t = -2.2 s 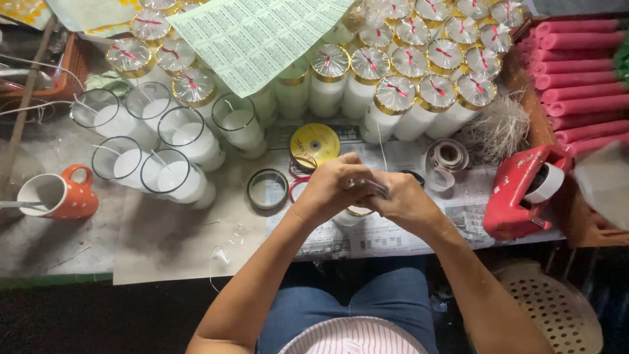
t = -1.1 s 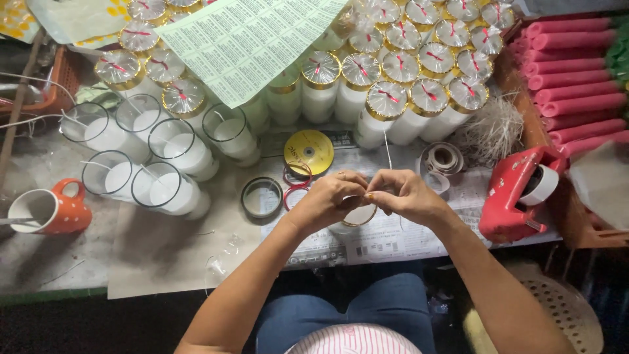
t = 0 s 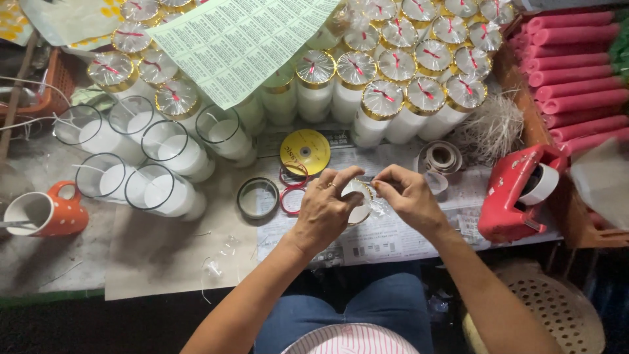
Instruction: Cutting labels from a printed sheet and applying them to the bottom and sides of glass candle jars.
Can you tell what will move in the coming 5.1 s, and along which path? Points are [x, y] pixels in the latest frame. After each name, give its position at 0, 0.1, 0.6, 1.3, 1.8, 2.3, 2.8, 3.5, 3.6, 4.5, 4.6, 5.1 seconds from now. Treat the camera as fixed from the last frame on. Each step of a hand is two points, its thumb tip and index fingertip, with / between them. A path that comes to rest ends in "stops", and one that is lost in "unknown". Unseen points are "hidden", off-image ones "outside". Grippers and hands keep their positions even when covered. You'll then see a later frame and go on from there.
gold-rimmed glass candle with cellophane top: [355, 207] [354, 209] [355, 209] [436, 264] [381, 238] [573, 330] [381, 273] [359, 216] [358, 214] [364, 217] [361, 218] [355, 219]
left hand: [361, 197]/[356, 202] [360, 195]/[355, 201] [357, 192]/[359, 198] [447, 265]/[459, 259] [382, 225]/[389, 226] [561, 326]/[590, 335] [391, 261]/[393, 272] [359, 206]/[368, 212] [358, 207]/[366, 211] [355, 201]/[359, 207] [355, 201]/[354, 208] [353, 198]/[350, 203]
right hand: [375, 184]/[372, 184] [366, 185]/[364, 181] [379, 193]/[374, 198] [375, 236]/[371, 249] [405, 239]/[398, 238] [438, 323]/[423, 346] [397, 239]/[384, 223] [365, 182]/[363, 197] [366, 178]/[365, 191] [378, 234]/[367, 247] stops

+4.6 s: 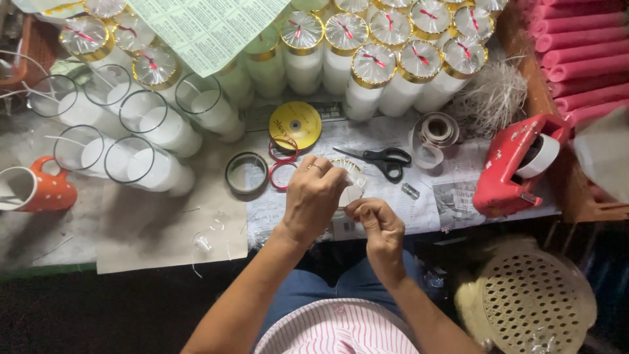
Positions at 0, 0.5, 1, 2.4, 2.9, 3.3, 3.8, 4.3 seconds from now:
gold-rimmed glass candle with cellophane top: [348, 190] [342, 190] [345, 196] [334, 193] [336, 191] [328, 192] [334, 186] [337, 186]
left hand: [343, 173]/[342, 180] [342, 171]/[339, 175] [353, 168]/[341, 164] [324, 181]/[325, 181] [321, 175]/[326, 175] [312, 174]/[317, 174] [322, 213]/[321, 216] [319, 198]/[321, 199]
right hand: [364, 205]/[352, 219] [365, 207]/[356, 218] [345, 220]/[341, 236] [321, 157]/[318, 167] [321, 155]/[317, 154] [320, 176]/[326, 178] [344, 149]/[351, 156] [380, 153]/[380, 149]

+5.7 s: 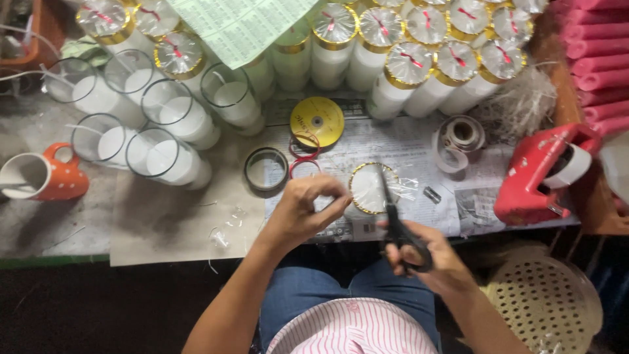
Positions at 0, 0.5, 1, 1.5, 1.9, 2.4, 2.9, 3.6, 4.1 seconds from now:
black-handled scissors: [395, 224] [406, 156] [398, 149] stops
thin red ribbon: [305, 167] [305, 167] [305, 169] [311, 192] [375, 201] [383, 168] [370, 169] [373, 156] [368, 165]
left hand: [351, 199]/[347, 205] [291, 195]/[297, 190] [310, 182]/[306, 183] [352, 232]/[355, 233] [365, 195]/[366, 189] [374, 189]/[380, 194] [373, 161]/[368, 151] [370, 176]/[371, 174] [370, 188]/[362, 177]
right hand: [403, 251]/[380, 224] [413, 173]/[413, 155] [431, 186]/[436, 168] [361, 234]/[360, 233] [402, 205]/[400, 213] [386, 161]/[386, 160] [374, 173]/[373, 174] [379, 179]/[377, 177] [381, 185]/[372, 178]

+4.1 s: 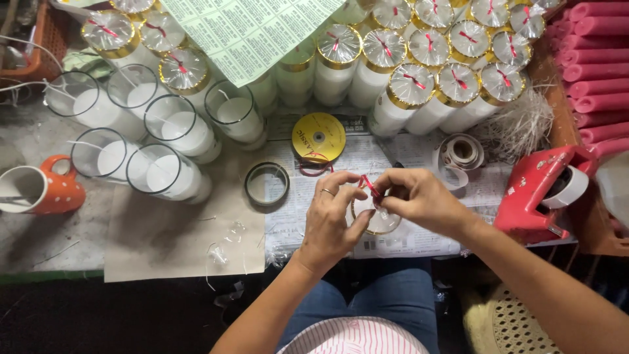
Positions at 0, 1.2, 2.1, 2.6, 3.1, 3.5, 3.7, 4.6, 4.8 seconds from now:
black-handled scissors: [395, 162] hidden [407, 196] [382, 255] [381, 235] [448, 242] [434, 218] [417, 206] [429, 186]
thin red ribbon: [369, 187] [372, 172] [371, 194] [361, 194] [347, 190] [317, 201] stops
left hand: [371, 210]/[362, 199] [371, 215]/[370, 221] [399, 222]/[370, 168] [358, 195]/[350, 198] [350, 192]/[343, 198] [395, 192]/[390, 182] [389, 185]/[390, 182] [401, 182]/[403, 188] [382, 252]/[399, 252]
right hand: [380, 205]/[372, 198] [373, 175]/[370, 170] [411, 203]/[415, 185] [394, 286]/[369, 261] [386, 262]/[369, 240] [443, 271]/[446, 227] [443, 258]/[436, 208] [431, 222]/[412, 198] [443, 215]/[435, 189]

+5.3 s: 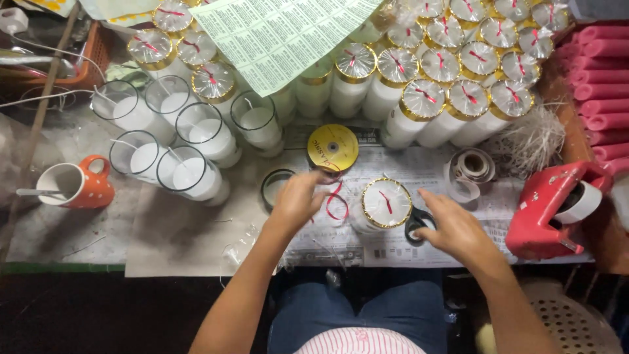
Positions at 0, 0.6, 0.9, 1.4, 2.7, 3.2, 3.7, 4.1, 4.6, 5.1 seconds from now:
gold-rimmed glass candle with cellophane top: [382, 206] [378, 195] [367, 135] [360, 109] [370, 112] stops
open glass jar with white candle: [258, 122] [258, 122] [258, 122] [256, 120] [376, 206] stops
black-handled scissors: [417, 220] [411, 214] [409, 211] [409, 211] [409, 211] [410, 212] [409, 211] [408, 209] [414, 217] [428, 229]
yellow ribbon spool: [332, 147] [311, 152] [309, 152] [309, 158] stops
left hand: [329, 195]/[328, 180] [334, 169]/[331, 147] [335, 168]/[327, 144] [283, 151]/[239, 137] [387, 233]/[356, 187] [380, 232]/[352, 189] [365, 232]/[349, 197] [361, 233]/[349, 200] [347, 223]/[339, 194] [390, 197]/[387, 196]
right hand: [418, 235]/[419, 190] [367, 215]/[379, 152] [355, 150]/[363, 92] [351, 116]/[364, 66] [419, 230]/[418, 228] [418, 228]/[421, 217] [427, 221]/[424, 212] [427, 219]/[422, 212] [419, 233]/[421, 217] [452, 261]/[446, 221]

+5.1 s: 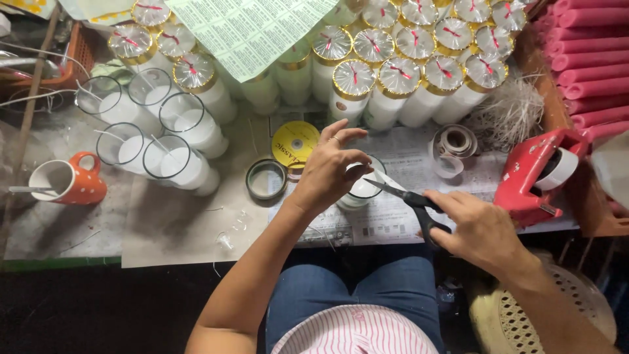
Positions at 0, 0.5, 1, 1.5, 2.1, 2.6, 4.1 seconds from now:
open glass jar with white candle: [361, 183] [361, 183] [361, 183] [361, 183] [361, 183] [361, 183] [360, 154]
black-handled scissors: [413, 201] [398, 192] [397, 191] [412, 198] [388, 188] [388, 190] [406, 206]
left hand: [371, 169]/[369, 168] [372, 164]/[365, 166] [374, 163]/[367, 168] [288, 213]/[283, 209] [261, 286]/[262, 273] [286, 281]/[285, 267] [292, 151]/[291, 145]
right hand: [435, 228]/[428, 191] [418, 219]/[410, 188] [417, 216]/[407, 186] [412, 215]/[410, 193] [394, 206]/[398, 200] [396, 210]/[398, 198] [339, 180]/[373, 142]

